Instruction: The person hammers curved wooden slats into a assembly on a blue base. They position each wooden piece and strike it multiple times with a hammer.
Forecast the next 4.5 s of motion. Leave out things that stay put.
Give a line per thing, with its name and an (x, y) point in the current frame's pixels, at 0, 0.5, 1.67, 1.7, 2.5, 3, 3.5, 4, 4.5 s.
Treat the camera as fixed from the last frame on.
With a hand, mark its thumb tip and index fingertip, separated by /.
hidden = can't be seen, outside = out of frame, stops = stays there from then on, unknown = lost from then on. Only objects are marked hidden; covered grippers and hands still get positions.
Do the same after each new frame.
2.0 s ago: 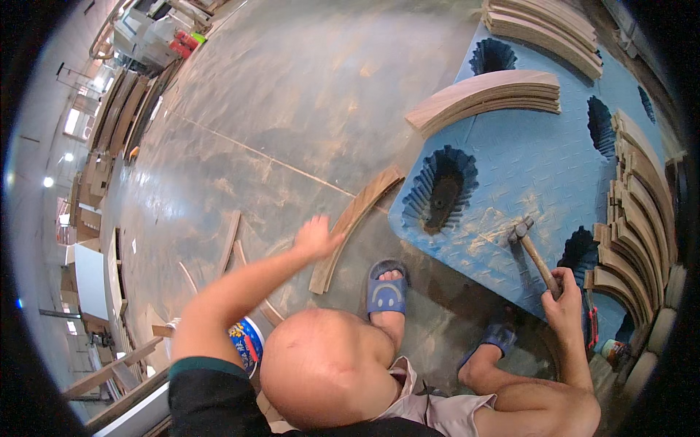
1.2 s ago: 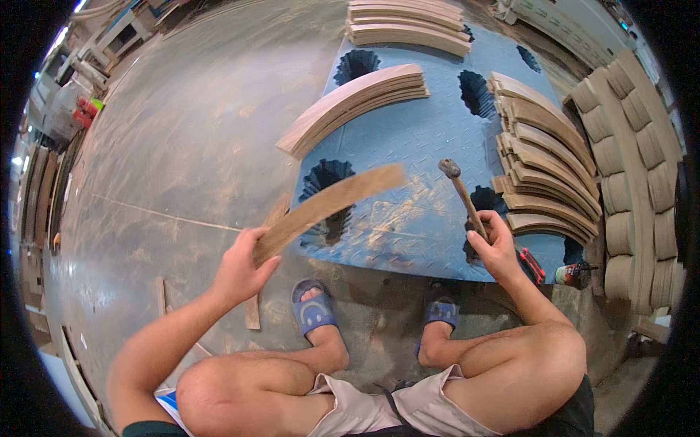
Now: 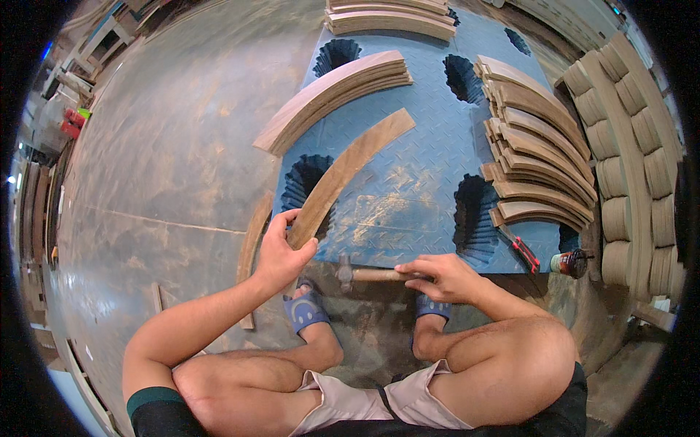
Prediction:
wooden-handled hammer: (383, 275) (394, 240) (425, 242) (429, 239) (444, 208) (455, 215) (402, 259) (410, 252) (443, 208)
curved wooden slat: (340, 175) (338, 186) (367, 229) (370, 228) (363, 223) (368, 225) (378, 223) stops
left hand: (314, 241)/(300, 212) (314, 249)/(301, 222) (334, 289)/(325, 280) (335, 289)/(327, 281) (335, 289)/(327, 279) (339, 282)/(337, 277) (357, 282)/(351, 282) (354, 281)/(348, 281) (350, 279)/(343, 277)
right hand: (414, 278)/(405, 262) (416, 259)/(414, 241) (441, 261)/(440, 245) (444, 258)/(442, 243) (450, 222)/(443, 212) (458, 237)/(456, 222) (430, 266)/(421, 247) (436, 262)/(430, 240) (460, 228)/(453, 219)

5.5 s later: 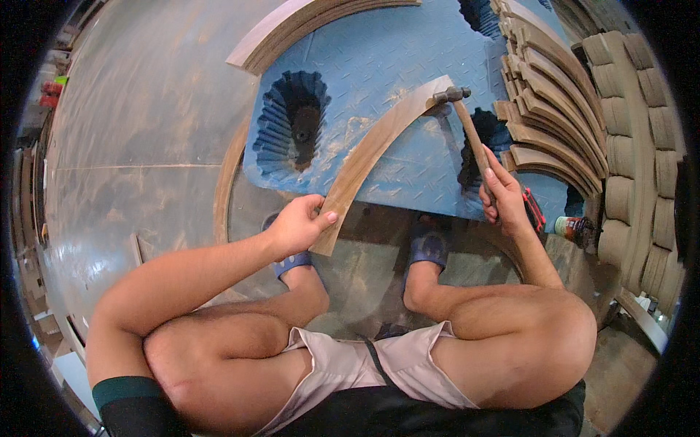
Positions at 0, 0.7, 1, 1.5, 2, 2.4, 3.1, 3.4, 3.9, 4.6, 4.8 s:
wooden-handled hammer: (474, 140) (477, 136) (476, 136) (469, 132) (407, 183) (391, 201) (396, 195) (465, 130) (410, 198) (400, 194) (500, 127)
left hand: (336, 216)/(331, 213) (336, 214)/(330, 213) (336, 214)/(329, 213) (334, 215)/(327, 212) (333, 214)/(327, 213) (332, 215)/(326, 214) (331, 214)/(321, 214) (334, 213)/(321, 214) (330, 213)/(317, 215) stops
right hand: (487, 169)/(483, 148) (485, 171)/(480, 150) (484, 168)/(481, 148) (484, 171)/(479, 148) (441, 217)/(434, 188) (441, 223)/(416, 205) (444, 221)/(432, 195) (485, 166)/(477, 144) (458, 202)/(442, 186) (449, 210)/(434, 192) (503, 169)/(508, 145)

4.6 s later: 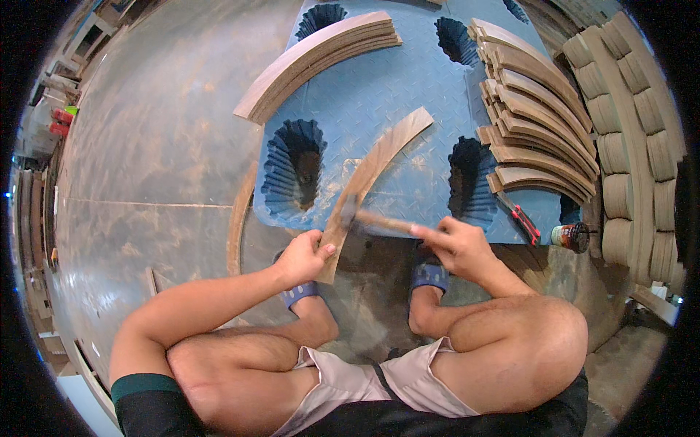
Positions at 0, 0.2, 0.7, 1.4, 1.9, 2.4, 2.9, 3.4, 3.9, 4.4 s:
wooden-handled hammer: (394, 224) (481, 150) (462, 153) (386, 222) (453, 159) (456, 163) (443, 163) (395, 213) (454, 163) (383, 235)
right hand: (441, 234)/(423, 219) (489, 189)/(491, 165) (477, 175)/(468, 162) (428, 245)/(414, 228) (469, 189)/(462, 171) (468, 186)/(463, 172) (460, 197)/(453, 179) (427, 241)/(417, 220) (466, 208)/(461, 183) (428, 256)/(413, 237)

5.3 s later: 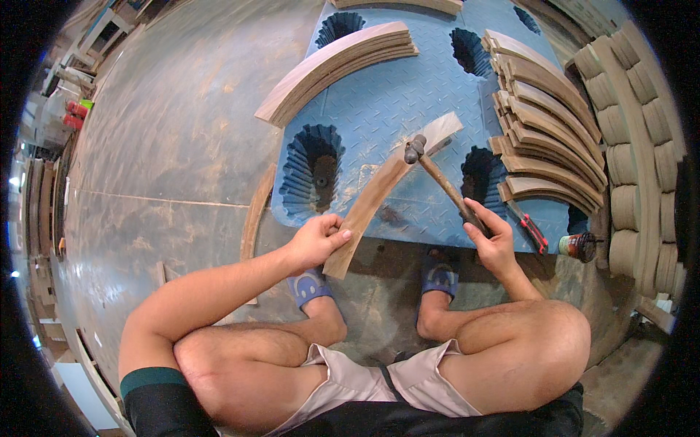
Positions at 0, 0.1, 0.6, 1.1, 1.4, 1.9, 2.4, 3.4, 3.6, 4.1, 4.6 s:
wooden-handled hammer: (444, 182) (442, 181) (445, 184) (438, 205) (426, 231) (415, 227) (447, 182) (530, 134) (525, 137) (469, 156) (462, 167)
curved wooden slat: (381, 184) (385, 174) (413, 142) (412, 147) (413, 146) (413, 136) (409, 136) (453, 205) (407, 208) (369, 198) (364, 194)
left hand: (351, 234)/(346, 236) (360, 220)/(353, 221) (391, 192)/(384, 169) (383, 224)/(370, 176) (378, 226)/(368, 186) (365, 212)/(364, 181) (384, 166)/(400, 149) (458, 242)/(490, 217) (444, 244)/(454, 207) (398, 198)/(380, 183) (396, 193)/(383, 166)
right hand: (465, 226)/(466, 199) (465, 225)/(466, 199) (466, 224)/(466, 198) (467, 237)/(462, 213) (461, 254)/(452, 233) (452, 250)/(442, 229) (468, 225)/(467, 200) (534, 179)/(535, 155) (533, 179)/(535, 156) (478, 188)/(471, 180) (464, 203)/(465, 185)

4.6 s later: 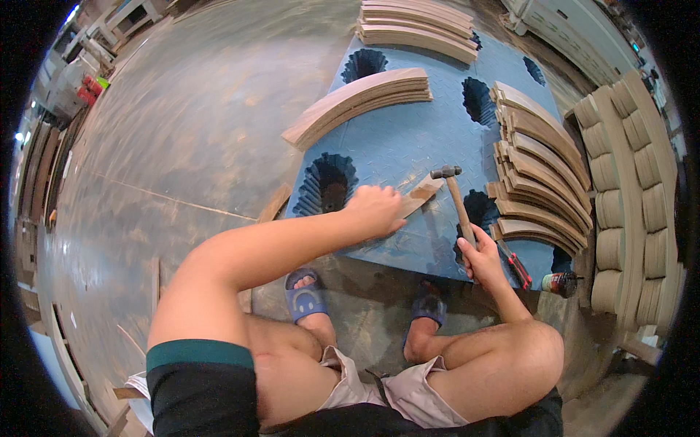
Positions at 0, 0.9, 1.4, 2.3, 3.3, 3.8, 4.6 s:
wooden-handled hammer: (459, 208) (439, 225) (424, 238) (444, 218) (460, 207) (438, 218) (415, 251)
curved wooden slat: (370, 223) (356, 239) (357, 239) (357, 238) (359, 236) (355, 239) (362, 235)
left hand: (399, 225)/(390, 200) (337, 263)/(366, 235) (337, 263)/(366, 237) (334, 263)/(366, 235) (336, 263)/(366, 235) stops
right hand: (459, 239)/(461, 224) (451, 253)/(452, 226) (441, 263)/(439, 236) (460, 247)/(459, 228) (469, 229)/(464, 214) (457, 237)/(451, 222) (450, 266)/(436, 252)

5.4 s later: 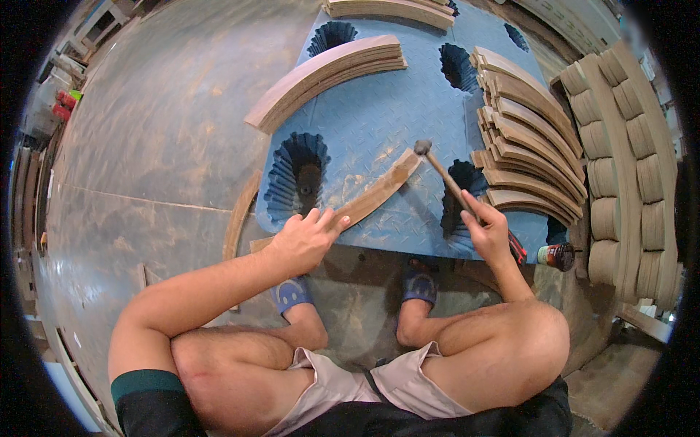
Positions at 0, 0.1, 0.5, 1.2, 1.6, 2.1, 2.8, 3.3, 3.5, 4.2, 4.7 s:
wooden-handled hammer: (450, 181) (451, 175) (443, 183) (408, 208) (389, 235) (458, 168) (409, 219) (444, 189) (433, 194) (396, 228) (427, 202)
right hand: (463, 216)/(462, 194) (465, 210)/(463, 189) (459, 204)/(451, 191) (435, 231)/(426, 215) (425, 257)/(414, 243) (474, 201)/(473, 183) (436, 235)/(426, 221) (457, 211)/(452, 194) (451, 218)/(446, 199) (434, 246)/(423, 228) (450, 235)/(449, 213)

